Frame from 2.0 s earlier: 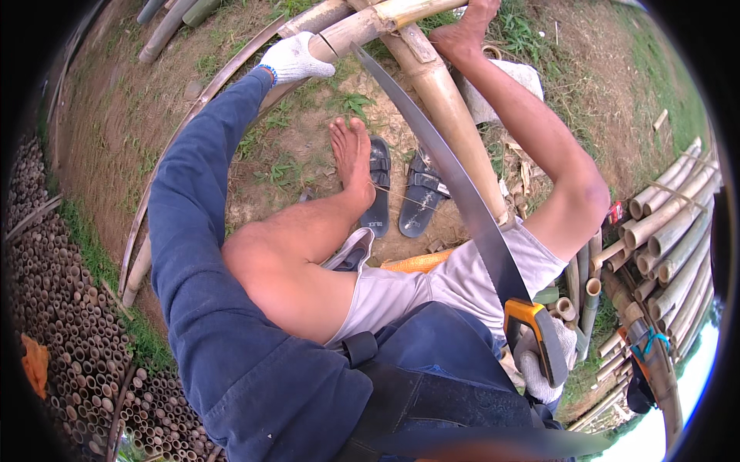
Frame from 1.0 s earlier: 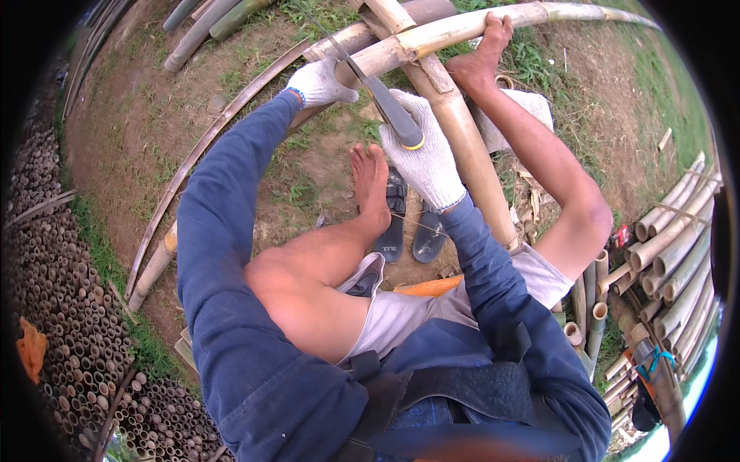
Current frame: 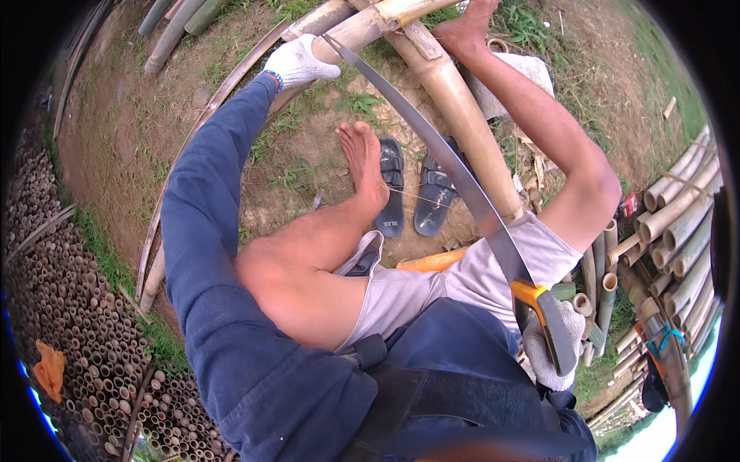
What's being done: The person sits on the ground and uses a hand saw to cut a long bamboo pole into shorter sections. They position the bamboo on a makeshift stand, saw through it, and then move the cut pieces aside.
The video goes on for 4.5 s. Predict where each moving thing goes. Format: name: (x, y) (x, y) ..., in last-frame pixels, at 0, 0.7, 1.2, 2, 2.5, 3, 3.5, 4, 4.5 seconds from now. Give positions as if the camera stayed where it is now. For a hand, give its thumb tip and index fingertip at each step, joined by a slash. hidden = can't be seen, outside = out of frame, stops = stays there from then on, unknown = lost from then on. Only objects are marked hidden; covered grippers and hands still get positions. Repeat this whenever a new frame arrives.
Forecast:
hand saw with yellow and black handle: (480, 214) (339, 48) (340, 51) (468, 201) (411, 152) (363, 179) stops
tan bamboo section: (280, 102) (288, 100) (285, 102) (275, 140) (218, 220) (223, 223) (260, 189) (214, 295) (238, 371)
long green and tan bamboo pole: (405, 10) outside outside (502, 6) stops
left hand: (336, 72)/(316, 47) (338, 73)/(316, 44) (337, 70)/(312, 42) (336, 110)/(318, 77) (351, 152)/(331, 98) (290, 169)/(226, 180) (200, 251)/(208, 215) (192, 347)/(184, 319) (286, 445)/(279, 436)
right hand: (521, 330)/(525, 302) (357, 99)/(368, 59) (345, 88)/(354, 56) (491, 275)/(501, 248) (421, 219)/(421, 189) (349, 114)/(345, 99) (611, 33)/(573, 8) unknown

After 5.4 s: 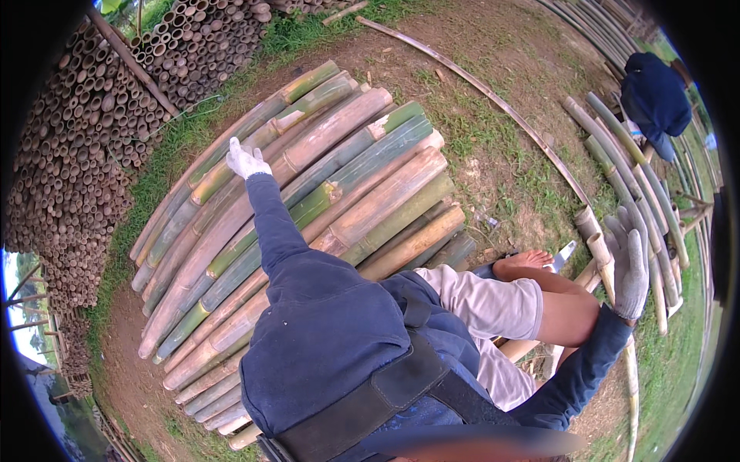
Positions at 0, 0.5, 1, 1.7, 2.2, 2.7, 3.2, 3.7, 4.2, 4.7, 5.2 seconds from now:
hand saw with yellow and black handle: (562, 256) (562, 256) (562, 256) (549, 306) (538, 286) (536, 289) (542, 276) (558, 384) (519, 425) (506, 420) (506, 420)
long green and tan bamboo pole: (624, 329) (624, 329) (624, 329) (624, 329) (624, 329) (624, 329) (624, 329) (641, 350) (633, 343) (629, 335) (635, 338)
left hand: (234, 138)/(230, 149) (452, 143)/(446, 127) (541, 243)/(544, 231) (545, 250)/(537, 246) (546, 243)/(541, 242) (549, 249)/(544, 248) (638, 272)/(643, 271) (583, 264)/(610, 261) (588, 254)/(585, 256) (582, 242)/(587, 237) (581, 265)/(604, 254)
right hand: (636, 236)/(629, 212) (638, 408)/(643, 391) (522, 373)/(524, 372) (525, 292)/(529, 290) (516, 288)/(514, 285) (520, 321)/(526, 328) (520, 300)/(520, 305) (557, 395)/(563, 396) (534, 378)/(540, 384) (541, 337)/(544, 338) (540, 337)/(541, 337)

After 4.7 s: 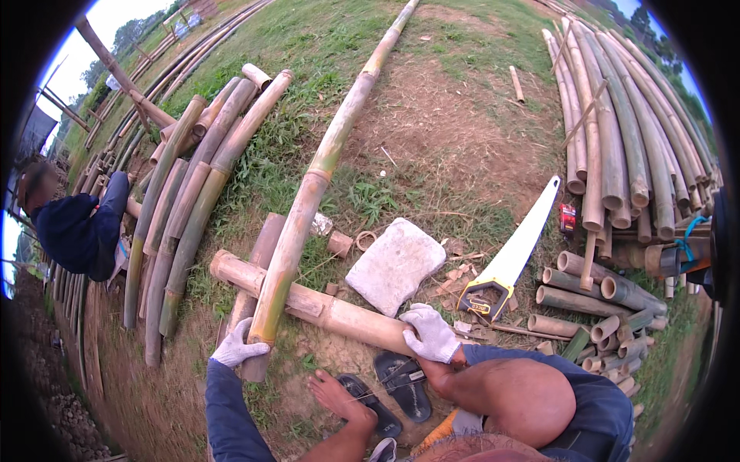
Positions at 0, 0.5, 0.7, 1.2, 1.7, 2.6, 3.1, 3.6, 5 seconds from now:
long green and tan bamboo pole: (320, 173) (322, 169) (322, 168) (322, 165) (322, 165) (319, 185) (304, 222) (291, 275) (295, 299)
thin split bamboo strip: (212, 396) (212, 396) (212, 396) (212, 396) (212, 396) (212, 396) (212, 396) (212, 396) (202, 441)
left hand: (269, 348)/(258, 320) (292, 318)/(256, 289) (288, 317)/(255, 288) (285, 316)/(254, 288) (287, 316)/(255, 289) (282, 337)/(255, 312) (256, 445)/(221, 431) (291, 322)/(255, 298) (238, 365)/(218, 349)
right hand: (408, 334)/(406, 322) (408, 332)/(406, 321) (408, 332)/(405, 321) (408, 333)/(404, 320) (407, 332)/(404, 321) (410, 334)/(408, 322) (410, 329)/(408, 319) (415, 323)/(412, 312) (425, 310)/(422, 296)

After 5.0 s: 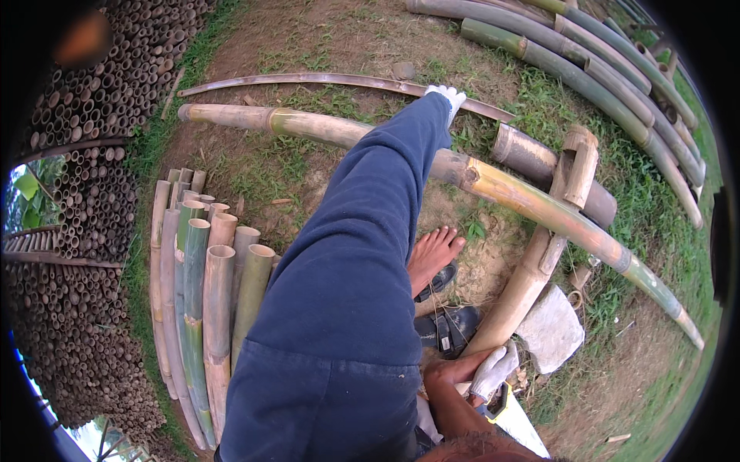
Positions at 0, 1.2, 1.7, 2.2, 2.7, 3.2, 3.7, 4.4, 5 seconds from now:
long green and tan bamboo pole: (468, 173) (468, 173) (468, 173) (468, 173) (468, 173) (468, 173) (468, 173) (468, 173) (595, 243)
thin split bamboo strip: (347, 80) (360, 143) (376, 146) (387, 146) (468, 159) (463, 150) (421, 133) (422, 85) (399, 66)
left hand: (444, 121)/(460, 96) (528, 258)/(537, 229) (506, 241)/(505, 197) (531, 246)/(531, 200) (533, 208)/(542, 173) (537, 209)/(539, 177) (547, 214)/(541, 185) (530, 164)/(536, 130) (455, 185)/(474, 149)
right hand: (503, 350)/(512, 343) (564, 284)/(573, 247) (598, 290)/(614, 252) (605, 279)/(624, 243) (587, 251)/(598, 230) (564, 244)/(577, 218) (578, 242)/(589, 211) (526, 323)/(548, 304) (477, 385)/(490, 388)

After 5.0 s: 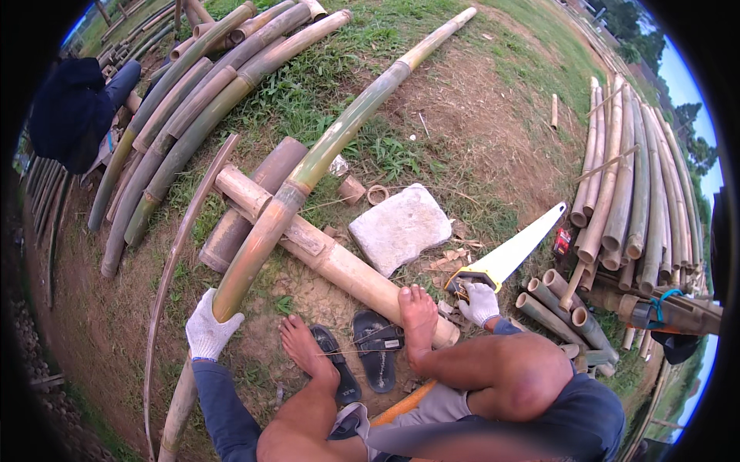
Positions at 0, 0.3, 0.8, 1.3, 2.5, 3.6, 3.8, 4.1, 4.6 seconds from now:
hand saw with yellow and black handle: (509, 255) (510, 254) (509, 257) (585, 230) (308, 347) (331, 324) (314, 318) (322, 324) (300, 294)
long green and tan bamboo pole: (289, 199) (281, 200) (259, 242) (249, 246) (234, 272) (244, 253) stops
left hand: (238, 317)/(213, 291) (217, 354)/(190, 332) (230, 331)/(200, 305) (239, 310)/(217, 293) (266, 272)/(268, 262) (247, 291)/(222, 278) stops
right hand: (459, 300)/(467, 283) (450, 297)/(459, 279) (455, 292)/(462, 272) (611, 231)/(606, 201) (386, 376)/(365, 350) (382, 347)/(385, 316) (374, 344)/(377, 315) (377, 349)/(378, 322) (343, 326)/(344, 295)

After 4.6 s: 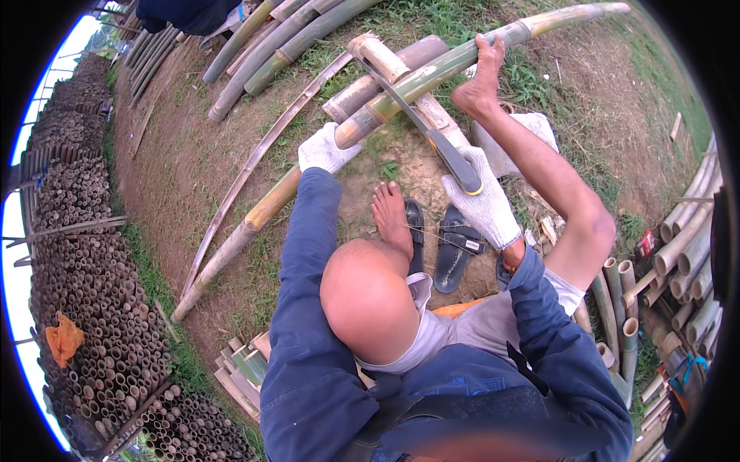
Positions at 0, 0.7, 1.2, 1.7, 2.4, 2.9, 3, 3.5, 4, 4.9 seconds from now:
hand saw with yellow and black handle: (425, 129) (442, 158) (416, 125) (390, 86) (394, 92) (405, 108) (379, 81) (446, 162) (478, 214) (398, 97)
right hand: (446, 187)/(457, 160) (469, 213)/(473, 187) (439, 179)/(442, 147) (409, 126)/(413, 103) (410, 131)/(414, 106) (417, 143)/(419, 116) (394, 115)/(396, 91) (458, 200)/(460, 168) (495, 264)/(500, 235) (418, 134)/(420, 110)

